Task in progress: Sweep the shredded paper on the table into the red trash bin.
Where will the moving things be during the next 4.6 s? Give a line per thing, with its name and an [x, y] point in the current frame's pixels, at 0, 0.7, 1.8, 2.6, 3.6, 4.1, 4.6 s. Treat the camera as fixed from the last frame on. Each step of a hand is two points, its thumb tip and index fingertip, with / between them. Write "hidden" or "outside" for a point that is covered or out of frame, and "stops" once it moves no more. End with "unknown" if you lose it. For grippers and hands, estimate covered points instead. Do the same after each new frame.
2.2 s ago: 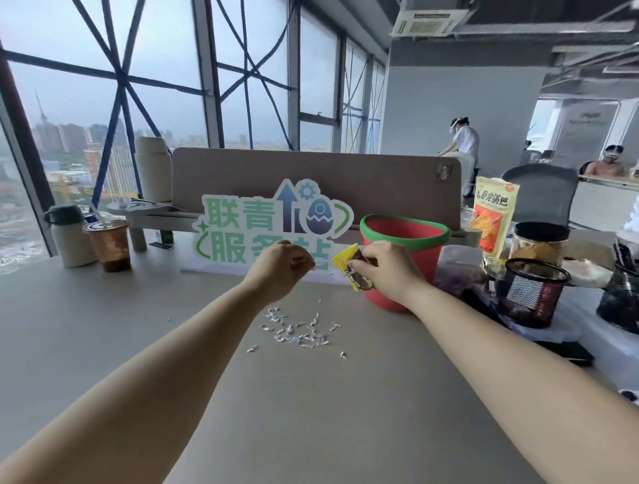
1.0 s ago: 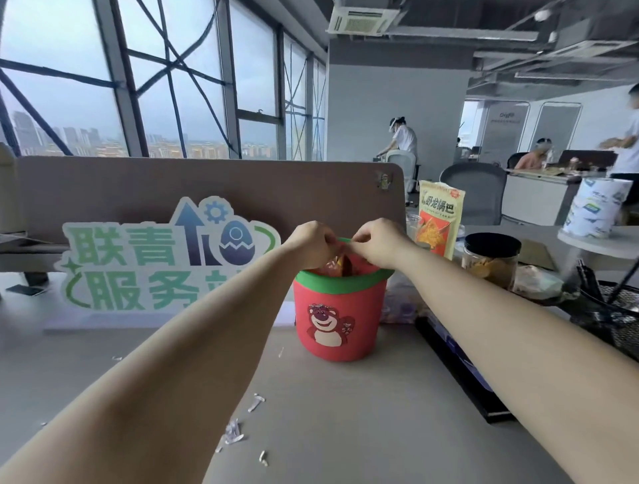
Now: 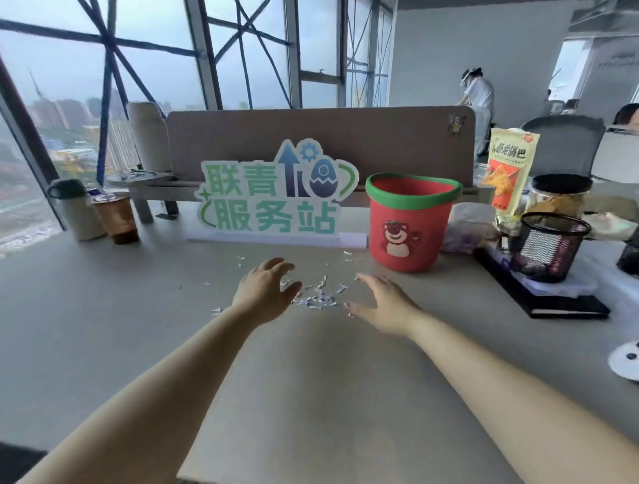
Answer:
white shredded paper: [318, 296] [295, 291] [307, 298] [279, 294] [288, 295] stops
left hand: [300, 282]/[294, 265] [275, 304]/[259, 276] [284, 278]/[279, 261] [223, 290]/[178, 277] [281, 306]/[266, 276] [285, 296]/[285, 284] [287, 292]/[285, 290]
right hand: [347, 305]/[355, 274] [305, 304]/[329, 271] [310, 273]/[308, 265] [278, 309]/[303, 268] [300, 309]/[308, 278] [289, 296]/[288, 283] [291, 292]/[290, 292]

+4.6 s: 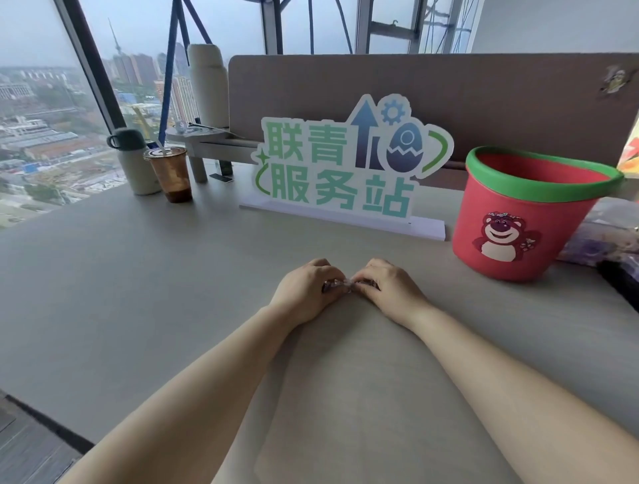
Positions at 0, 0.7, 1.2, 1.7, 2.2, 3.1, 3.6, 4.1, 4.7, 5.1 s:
white shredded paper: [348, 285] [377, 264] [453, 210] [542, 137] [550, 148] [310, 306] [327, 294] [314, 300] [310, 297] [305, 299]
left hand: [349, 285]/[346, 281] [368, 263]/[363, 263] [443, 206]/[431, 209] [530, 131]/[520, 135] [535, 143]/[535, 148] [309, 326]/[302, 300] [318, 302]/[315, 295] [311, 298]/[314, 297] [307, 285]/[307, 287] [297, 292]/[301, 292]
right hand: [353, 286]/[351, 285] [388, 265]/[388, 265] [470, 216]/[469, 220] [549, 147]/[551, 149] [556, 149]/[548, 157] [376, 318]/[381, 295] [339, 293]/[358, 271] [354, 290]/[352, 288] [359, 278]/[357, 281] [344, 285]/[343, 287]

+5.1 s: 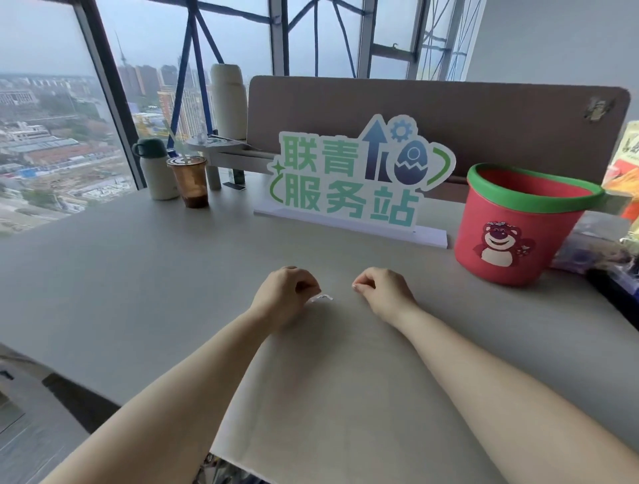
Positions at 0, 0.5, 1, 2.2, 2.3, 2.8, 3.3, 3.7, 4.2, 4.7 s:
white shredded paper: [321, 296] [327, 298] [318, 298] [310, 292] [311, 292] [326, 293] [325, 292] [330, 296] [341, 291] [423, 228]
left hand: [314, 290]/[318, 290] [322, 293]/[324, 294] [303, 294]/[308, 294] [304, 287]/[308, 288] [303, 287]/[309, 289] [298, 290]/[303, 283] [306, 297]/[310, 288] [313, 295]/[317, 294] [318, 280]/[321, 281] [403, 225]/[405, 229]
right hand: [357, 285]/[356, 287] [359, 285]/[357, 288] [359, 290]/[357, 293] [347, 288]/[348, 290] [347, 287]/[345, 289] [381, 276]/[367, 268] [350, 293]/[341, 282] [345, 293]/[342, 292] [364, 280]/[361, 281] [442, 227]/[437, 228]

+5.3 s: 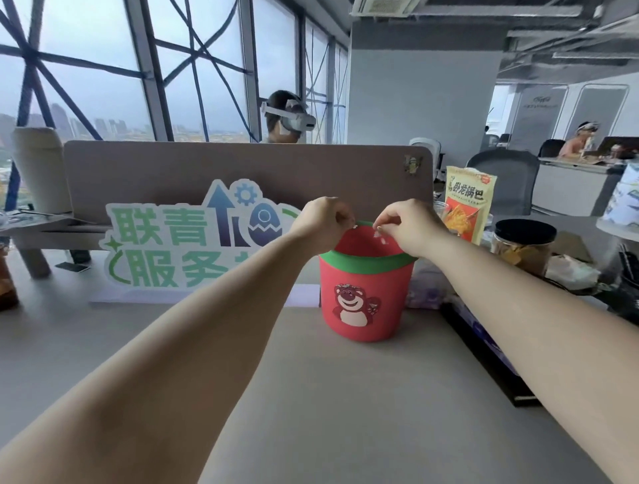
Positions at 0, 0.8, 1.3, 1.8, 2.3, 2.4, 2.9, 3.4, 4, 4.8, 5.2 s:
white shredded paper: [374, 234] [111, 461] [107, 460] [116, 455] [116, 449] [117, 451] [132, 439] [131, 442] [134, 445] stops
left hand: [346, 217]/[350, 222] [194, 308]/[205, 300] [111, 458]/[115, 445] [120, 442]/[126, 442] [127, 437]/[136, 429] [129, 437]/[136, 432] [138, 414]/[143, 418] [131, 432]/[136, 430] [139, 414]/[146, 414] [144, 429]/[143, 431] [138, 421]/[147, 421]
right hand: [380, 226]/[373, 228] [284, 319]/[279, 316] [184, 442]/[191, 419] [168, 425]/[172, 425] [173, 419]/[177, 422] [172, 420]/[177, 423] [189, 399]/[194, 400] [178, 400]/[183, 401] [190, 399]/[193, 401] [212, 409]/[216, 410] [211, 412]/[215, 413]

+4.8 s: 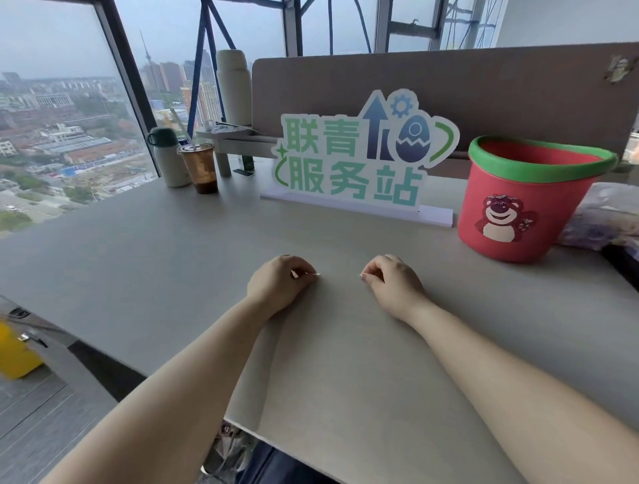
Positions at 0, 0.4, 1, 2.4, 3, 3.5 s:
white shredded paper: [318, 274] [319, 277] [318, 276] [426, 181] [543, 132] hidden
left hand: [316, 273]/[315, 275] [312, 268]/[316, 271] [313, 273]/[316, 273] [397, 184]/[396, 198] [532, 122]/[532, 129] [530, 130]/[537, 140]
right hand: [363, 273]/[365, 276] [363, 275]/[365, 278] [376, 275]/[377, 279] [458, 179]/[456, 183] [559, 135]/[558, 140] [567, 134]/[561, 141]

